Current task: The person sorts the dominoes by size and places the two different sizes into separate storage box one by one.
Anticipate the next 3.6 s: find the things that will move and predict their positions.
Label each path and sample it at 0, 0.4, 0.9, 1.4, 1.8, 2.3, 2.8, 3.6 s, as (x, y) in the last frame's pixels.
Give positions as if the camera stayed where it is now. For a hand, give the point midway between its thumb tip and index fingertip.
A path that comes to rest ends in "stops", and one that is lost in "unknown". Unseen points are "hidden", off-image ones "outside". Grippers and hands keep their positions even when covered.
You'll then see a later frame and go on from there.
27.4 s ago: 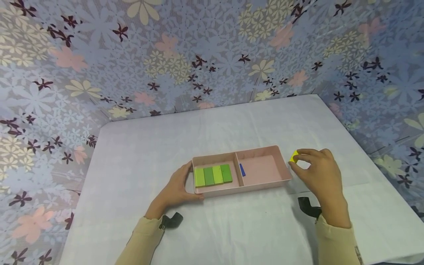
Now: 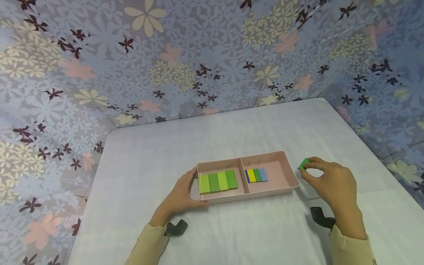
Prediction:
green domino: (304, 164) (298, 163) (294, 163) (284, 164) (274, 167) (270, 169) (268, 171) hidden
right hand: (307, 169) (302, 168) (297, 169) (289, 171) (280, 174) (277, 177) (275, 178) unknown

